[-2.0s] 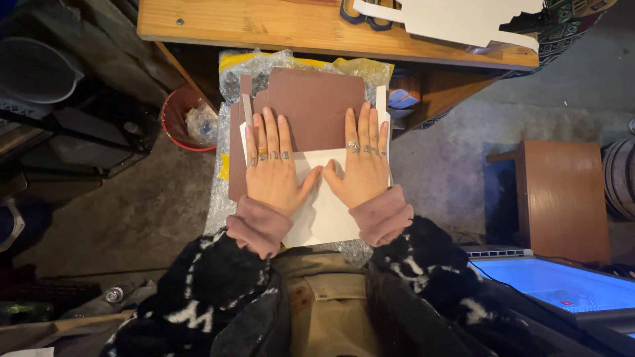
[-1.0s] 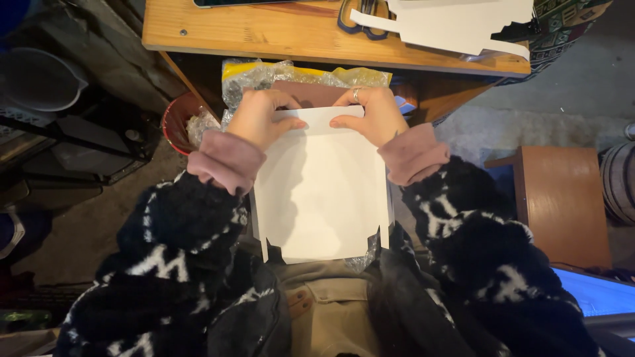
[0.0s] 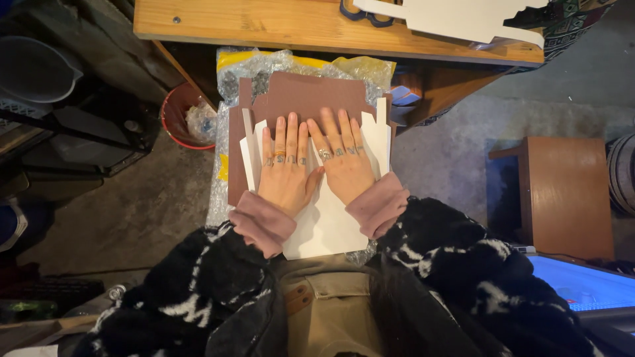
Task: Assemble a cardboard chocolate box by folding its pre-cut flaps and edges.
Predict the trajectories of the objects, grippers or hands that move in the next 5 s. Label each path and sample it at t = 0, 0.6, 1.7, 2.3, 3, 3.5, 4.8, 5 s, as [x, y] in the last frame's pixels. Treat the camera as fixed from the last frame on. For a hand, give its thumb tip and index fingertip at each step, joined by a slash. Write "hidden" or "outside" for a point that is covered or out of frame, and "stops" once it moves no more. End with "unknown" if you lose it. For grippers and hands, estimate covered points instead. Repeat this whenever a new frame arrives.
brown and white cardboard box blank: [317, 186] [319, 190] [320, 189] [322, 188] [334, 159] [349, 104] [316, 190] [316, 190]
left hand: [324, 165]/[304, 124] [320, 166]/[297, 121] [305, 127]/[294, 116] [297, 120]/[246, 80] [279, 114]/[268, 97] [254, 184]/[179, 144] [307, 169]/[303, 145] [324, 190]/[302, 147]
right hand: [324, 152]/[315, 121] [333, 146]/[356, 103] [321, 126]/[341, 105] [350, 116]/[415, 54] [505, 136]/[510, 118] [420, 131]/[439, 114] [335, 157]/[327, 135] [331, 174]/[325, 138]

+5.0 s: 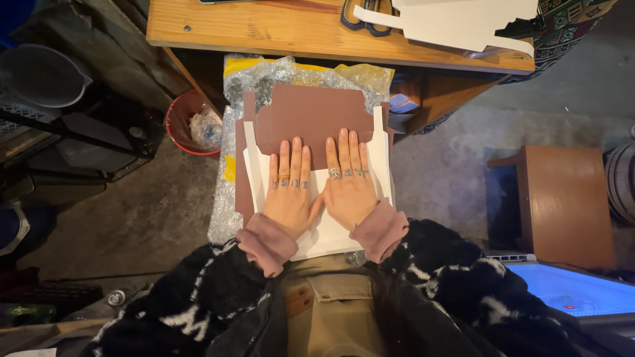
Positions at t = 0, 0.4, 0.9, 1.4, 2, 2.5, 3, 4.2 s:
left hand: [327, 190]/[307, 148] [323, 180]/[310, 142] [332, 182]/[314, 140] [306, 159]/[307, 139] [305, 121]/[301, 111] [327, 165]/[308, 129] [332, 172]/[312, 130] [308, 133]/[306, 130]
right hand: [334, 176]/[329, 140] [323, 182]/[313, 139] [330, 173]/[362, 123] [340, 158]/[342, 136] [331, 118]/[333, 108] [336, 140]/[328, 124] [343, 153]/[335, 120] [333, 129]/[336, 122]

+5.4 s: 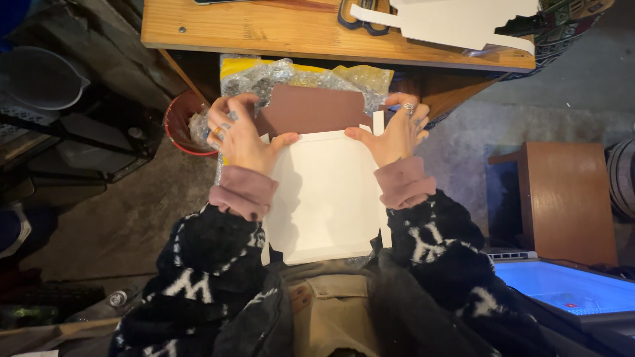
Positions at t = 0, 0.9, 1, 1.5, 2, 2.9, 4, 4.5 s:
left hand: [299, 137]/[254, 102] [269, 179]/[246, 167] [271, 183]/[244, 166] [282, 189]/[262, 167] [263, 184]/[246, 161] [274, 180]/[266, 177] [274, 179]/[270, 178] [266, 194]/[263, 167]
right hand: [346, 135]/[389, 105] [382, 168]/[401, 159] [383, 171]/[402, 161] [381, 175]/[397, 160] [381, 172]/[392, 158] [375, 168]/[385, 163] [370, 167]/[381, 167] [376, 178]/[376, 164]

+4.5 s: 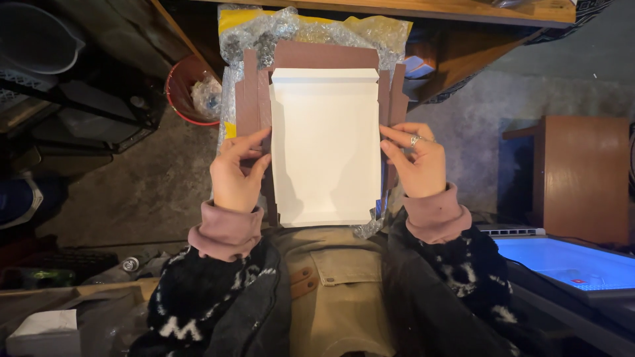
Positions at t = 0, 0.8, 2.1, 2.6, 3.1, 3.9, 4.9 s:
brown and white cardboard box blank: [325, 149] [325, 152] [330, 162] [325, 154] [328, 139] [324, 140] [319, 144]
left hand: [267, 158]/[263, 129] [271, 155]/[262, 141] [286, 229]/[264, 172] [296, 227]/[255, 161] [254, 165]/[262, 148] [275, 147]/[264, 151] [275, 126]/[264, 135]
right hand: [384, 142]/[384, 127] [376, 147]/[396, 123] [357, 211]/[394, 160] [346, 216]/[394, 144] [406, 156]/[386, 164] [375, 138]/[386, 144] [366, 117]/[380, 124]

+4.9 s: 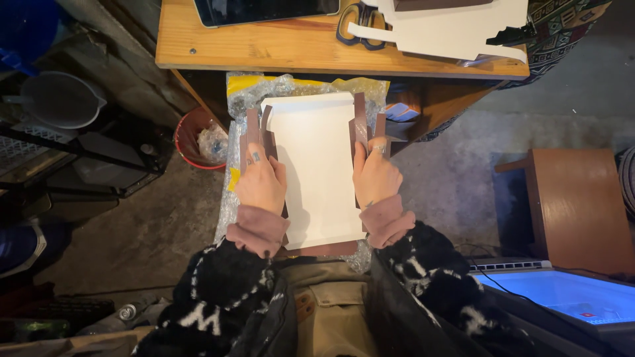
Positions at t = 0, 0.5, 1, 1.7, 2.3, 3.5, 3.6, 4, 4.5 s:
left hand: [276, 157]/[266, 165] [272, 148]/[261, 114] [273, 148]/[268, 114] [276, 149]/[280, 115] [281, 128]/[283, 121] [271, 140]/[281, 130] [272, 140]/[283, 130] [275, 134]/[280, 128] [279, 135]/[281, 135]
right hand: [356, 147]/[369, 153] [365, 140]/[374, 112] [369, 140]/[373, 112] [362, 127]/[360, 111] [352, 120]/[346, 117] [366, 130]/[355, 124] [366, 130]/[354, 125] [363, 125]/[351, 122] [358, 126]/[349, 125]

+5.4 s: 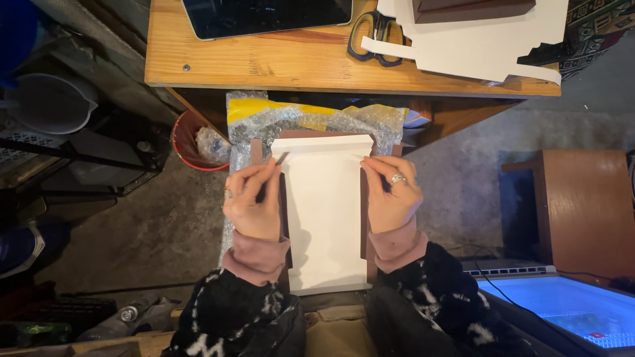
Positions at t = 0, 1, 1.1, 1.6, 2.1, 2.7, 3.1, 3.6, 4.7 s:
brown and white cardboard box blank: [324, 216] [329, 219] [329, 221] [329, 230] [329, 229] [329, 232] stops
left hand: [278, 166]/[275, 166] [281, 171]/[281, 173] [282, 173]/[282, 174] [284, 180]/[283, 180] [287, 177]/[285, 179] [291, 176]/[290, 179] [289, 174]/[263, 181] [276, 188]/[272, 169] [296, 178]/[283, 164]
right hand: [363, 160]/[366, 160] [373, 163]/[367, 166] [372, 163]/[366, 167] [373, 169]/[365, 172] [372, 168]/[355, 171] [365, 170]/[353, 174] [371, 169]/[374, 172] [374, 174]/[371, 164] [356, 173]/[360, 164]

